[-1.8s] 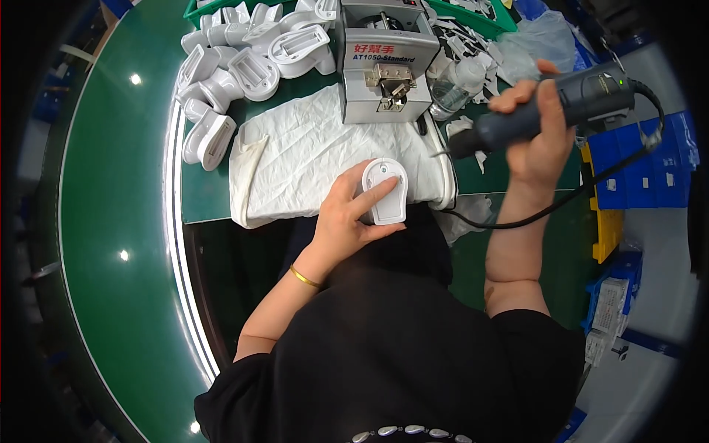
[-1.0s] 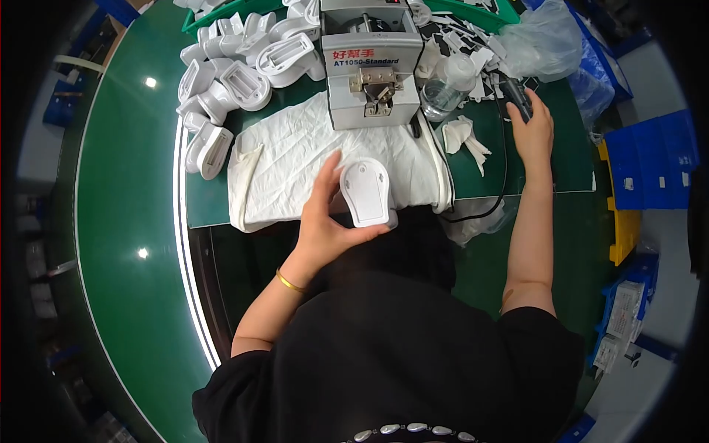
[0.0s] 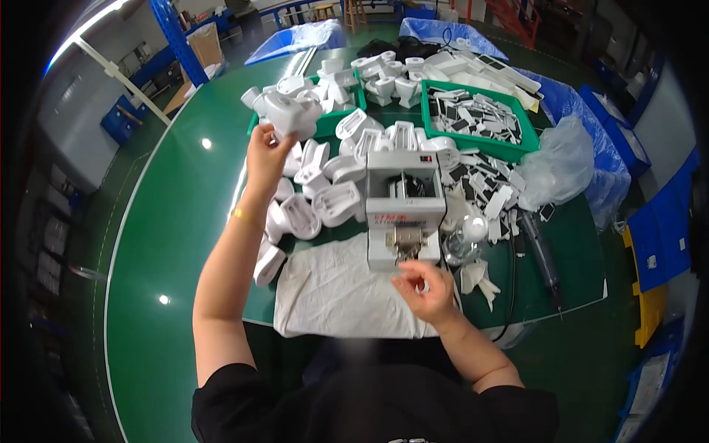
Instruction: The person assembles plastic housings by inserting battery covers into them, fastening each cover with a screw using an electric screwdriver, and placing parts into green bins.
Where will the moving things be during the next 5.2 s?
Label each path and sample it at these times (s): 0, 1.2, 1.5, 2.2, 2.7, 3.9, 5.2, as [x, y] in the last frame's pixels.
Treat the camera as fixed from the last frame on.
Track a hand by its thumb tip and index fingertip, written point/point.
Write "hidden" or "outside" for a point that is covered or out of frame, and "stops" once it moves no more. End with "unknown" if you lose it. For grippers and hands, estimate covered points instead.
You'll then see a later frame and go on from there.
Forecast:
white plastic housing: [339, 204] [339, 204] [340, 204] [378, 319] [393, 328] [394, 330] [400, 327]
white battery cover: hidden hidden hidden hidden [497, 232] [449, 277] [399, 326]
left hand: [292, 136]/[280, 126] [302, 146]/[295, 127] [337, 222]/[335, 179] [373, 340]/[367, 279] [402, 347]/[386, 291] [402, 356]/[381, 299] [405, 357]/[385, 301]
right hand: [391, 281]/[402, 266] [391, 284]/[398, 282] [390, 279]/[397, 277] [372, 361]/[381, 308] [485, 245]/[499, 232] [458, 285]/[461, 274] [402, 325]/[400, 314]

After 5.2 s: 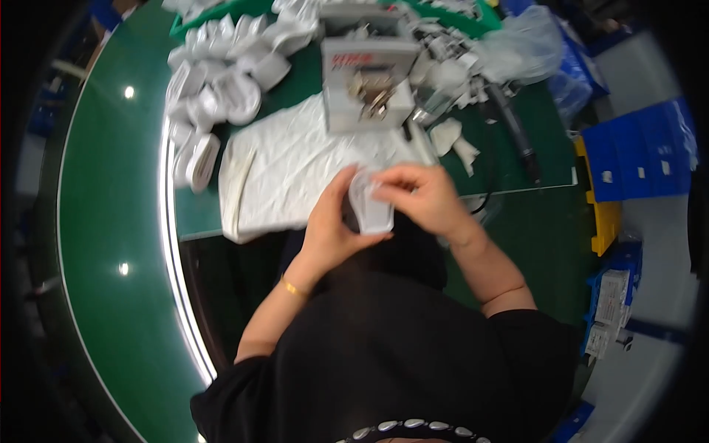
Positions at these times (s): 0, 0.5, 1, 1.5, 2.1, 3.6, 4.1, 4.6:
dark electric screwdriver: [512, 127] [512, 127] [512, 127] [512, 127] [503, 114] [476, 114] [466, 129] [448, 119]
white plastic housing: [371, 202] [367, 225] [368, 225] [381, 225] [373, 214] [384, 207] stops
white battery cover: [371, 200] [365, 224] [362, 244] [380, 225] [373, 214] [375, 210] [376, 211] [379, 205]
left hand: [383, 241]/[349, 173] [375, 258]/[348, 193] [356, 242]/[332, 185] [392, 254]/[385, 195] [388, 244]/[384, 197] [383, 238]/[384, 198] stops
right hand: [375, 199]/[369, 186] [368, 215]/[362, 184] [361, 238]/[358, 185] [417, 179]/[415, 148] [498, 124]/[516, 116] [407, 131]/[414, 74] [392, 154]/[399, 105] [392, 144]/[405, 86]

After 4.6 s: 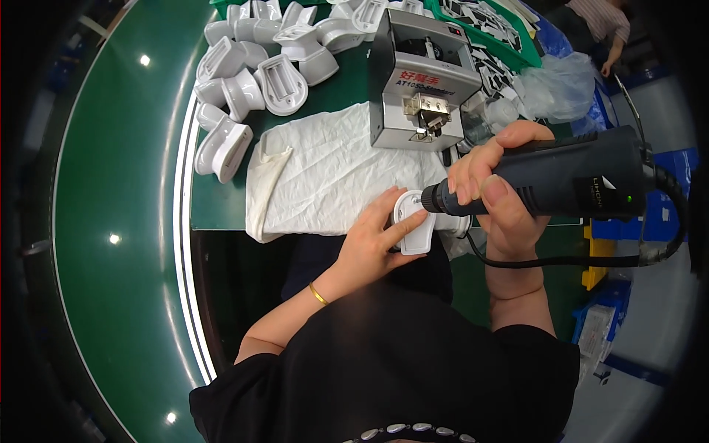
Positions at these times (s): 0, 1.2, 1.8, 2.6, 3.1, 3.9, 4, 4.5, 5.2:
dark electric screwdriver: [543, 181] [520, 172] [552, 145] [539, 171] stops
white plastic housing: [421, 221] [414, 225] [397, 221] [407, 229] [419, 250] [426, 253] [423, 247] [388, 207] outside
white battery cover: [414, 223] [410, 227] [397, 221] [407, 229] [418, 250] [425, 253] [424, 247] [367, 193] hidden
left hand: [415, 251]/[425, 213] [412, 255]/[424, 219] [403, 249]/[413, 211] [409, 262]/[423, 227] [416, 272]/[435, 247] [419, 276]/[442, 247] [421, 276]/[432, 228] [397, 238]/[348, 156] outside
right hand: [480, 185]/[499, 127] [446, 180]/[466, 150] [534, 136]/[543, 134] [495, 171]/[495, 155] [421, 213]/[415, 213] [428, 204]/[423, 216] [436, 192]/[424, 208] [395, 265]/[395, 218] [356, 206]/[359, 167]

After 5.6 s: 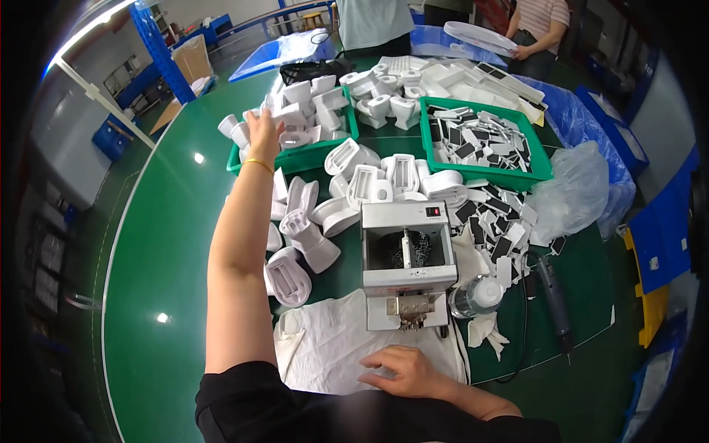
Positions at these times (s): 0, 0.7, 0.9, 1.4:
left hand: [263, 110]/[253, 110] [245, 345]/[226, 315] [220, 388]/[201, 366] [258, 316]/[230, 295]
right hand: [362, 380]/[365, 364] [367, 385]/[365, 377] [342, 410]/[339, 403] [359, 412]/[358, 403]

